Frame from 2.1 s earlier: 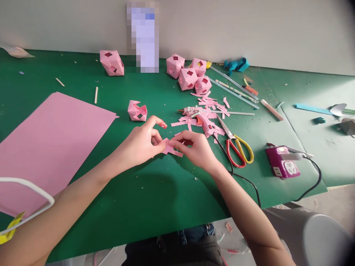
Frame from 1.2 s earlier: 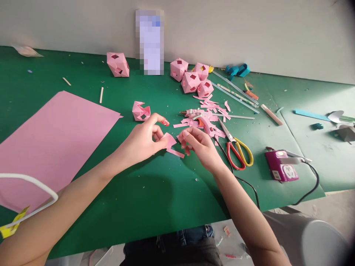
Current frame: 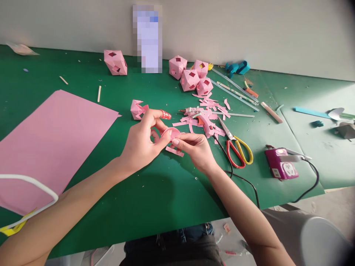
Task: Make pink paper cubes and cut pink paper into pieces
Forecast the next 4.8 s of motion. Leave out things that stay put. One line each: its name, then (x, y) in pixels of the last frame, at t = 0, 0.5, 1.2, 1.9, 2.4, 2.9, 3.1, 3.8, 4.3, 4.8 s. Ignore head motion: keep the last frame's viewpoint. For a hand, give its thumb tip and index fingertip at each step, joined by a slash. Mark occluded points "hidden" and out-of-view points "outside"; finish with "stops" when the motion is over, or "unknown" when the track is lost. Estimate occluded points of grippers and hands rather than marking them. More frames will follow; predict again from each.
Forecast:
small folded pink paper piece: (175, 134) (176, 134) (177, 135) (173, 139) (177, 134) (176, 141) (177, 143) (182, 137) (181, 138) (178, 135)
right hand: (171, 141)/(171, 140) (171, 141)/(171, 139) (171, 136)/(173, 141) (172, 139)/(170, 139) (172, 137)/(174, 143) (174, 135)/(172, 144) (176, 134)/(171, 144) (186, 128)/(185, 140) (184, 130)/(186, 142) (173, 137)/(172, 144)

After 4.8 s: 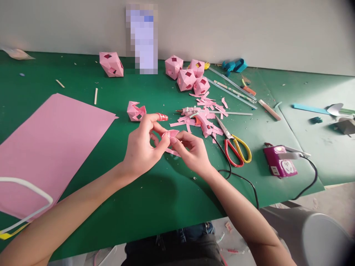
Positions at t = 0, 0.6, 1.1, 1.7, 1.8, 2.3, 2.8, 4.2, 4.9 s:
small folded pink paper piece: (170, 135) (170, 135) (171, 135) (169, 132) (170, 133) (167, 131) (168, 134) (167, 136) (159, 129)
small folded pink paper piece: (175, 135) (175, 143) (178, 143) (179, 139) (180, 139) (179, 137) (173, 134) (179, 138) (179, 138)
left hand: (168, 134)/(164, 122) (169, 135)/(163, 122) (170, 135)/(163, 121) (167, 132)/(162, 119) (167, 132)/(163, 120) (167, 130)/(159, 118) (170, 134)/(165, 120) (168, 132)/(166, 124) (160, 129)/(154, 122)
right hand: (169, 138)/(169, 145) (175, 136)/(171, 147) (178, 135)/(172, 145) (172, 141)/(171, 143) (172, 139)/(172, 141) (184, 132)/(184, 139) (173, 136)/(170, 140) (193, 123)/(206, 120) (191, 127)/(199, 124)

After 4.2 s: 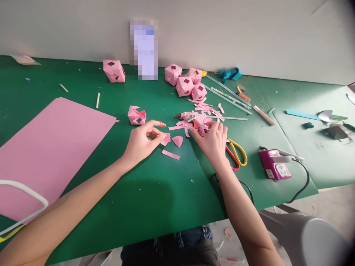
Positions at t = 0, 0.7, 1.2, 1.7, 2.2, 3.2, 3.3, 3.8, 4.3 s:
small folded pink paper piece: (165, 139) (158, 133) (157, 133) (157, 133) (157, 133) (159, 135) (160, 135) (168, 141) (166, 141)
small folded pink paper piece: (177, 140) (177, 140) (177, 140) (177, 140) (177, 140) (177, 140) (177, 140) (178, 142) (170, 142)
pink hot glue gun: (199, 120) (191, 124) (191, 124) (190, 124) (190, 124) (191, 123) (193, 121) stops
left hand: (167, 135)/(165, 128) (159, 132)/(153, 126) (159, 132)/(153, 124) (160, 131)/(153, 125) (160, 131)/(152, 125) (161, 134)/(153, 126) (162, 135)/(154, 126) (170, 138)/(160, 128) (170, 139)/(160, 128)
right hand: (191, 127)/(204, 124) (189, 131)/(197, 128) (188, 132)/(192, 128) (188, 131)/(192, 127) (186, 132)/(191, 129) (187, 130)/(193, 126) (188, 128)/(195, 124) (177, 132)/(177, 135) (169, 142)/(170, 141)

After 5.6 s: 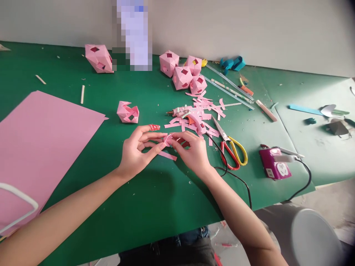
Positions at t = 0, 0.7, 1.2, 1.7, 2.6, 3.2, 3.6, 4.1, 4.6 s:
small folded pink paper piece: (168, 140) (168, 143) (168, 143) (165, 141) (171, 148) (173, 143) (174, 145) (172, 144) (171, 145)
small folded pink paper piece: (172, 139) (172, 140) (173, 140) (174, 137) (178, 139) (183, 136) (181, 140) (179, 142) (175, 145)
partly assembled pink paper cube: (128, 113) (128, 113) (128, 113) (128, 113) (128, 113) (135, 119) (160, 146) (158, 147) (157, 145)
left hand: (166, 144)/(156, 131) (166, 146)/(159, 132) (167, 148)/(160, 135) (163, 142)/(155, 129) (138, 126)/(118, 100) (143, 133)/(128, 100) (163, 158)/(161, 127) (158, 161)/(160, 130) (158, 160)/(160, 130)
right hand: (170, 139)/(168, 139) (167, 140)/(172, 144) (166, 140)/(173, 147) (177, 130)/(169, 140) (169, 144)/(163, 139) (182, 133)/(178, 125) (179, 147)/(179, 129) (177, 158)/(179, 133) (175, 156)/(177, 141)

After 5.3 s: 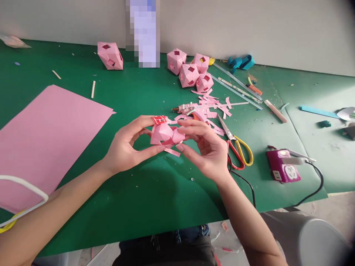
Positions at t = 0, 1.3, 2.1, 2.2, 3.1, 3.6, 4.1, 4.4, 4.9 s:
small folded pink paper piece: (178, 136) (180, 141) (184, 138) (183, 138) (181, 128) (181, 130) hidden hidden hidden
partly assembled pink paper cube: (163, 135) (166, 141) (166, 141) (167, 141) (172, 132) (170, 130) stops
left hand: (164, 150)/(164, 122) (161, 145)/(169, 127) (162, 145)/(171, 126) (162, 146)/(171, 126) (173, 143)/(169, 122) (169, 138)/(167, 118) (169, 139)/(167, 117) (170, 137)/(168, 117) (169, 143)/(166, 118)
right hand: (177, 148)/(179, 133) (181, 151)/(183, 137) (186, 146)/(187, 132) (184, 145)/(185, 134) (183, 136)/(186, 123) (183, 136)/(185, 125) (182, 140)/(181, 129) (182, 140)/(178, 132) (178, 142)/(181, 120)

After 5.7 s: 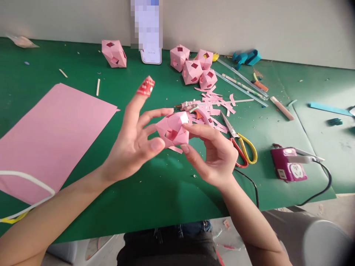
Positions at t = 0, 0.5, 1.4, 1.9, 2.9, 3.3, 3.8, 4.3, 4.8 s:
partly assembled pink paper cube: (173, 129) (172, 137) (174, 137) (176, 136) (174, 133) stops
left hand: (167, 142)/(156, 85) (168, 134)/(172, 120) (167, 141)/(175, 131) (171, 145)/(174, 129) (164, 140)/(168, 125) (167, 141)/(169, 128) (167, 138)/(167, 127) (167, 138)/(165, 128) (168, 141)/(171, 130)
right hand: (183, 148)/(185, 128) (180, 144)/(185, 133) (180, 147)/(184, 136) (181, 146)/(185, 127) (184, 141)/(185, 127) (182, 144)/(185, 129) (183, 143)/(186, 129) (183, 143)/(187, 129) (182, 145)/(182, 132)

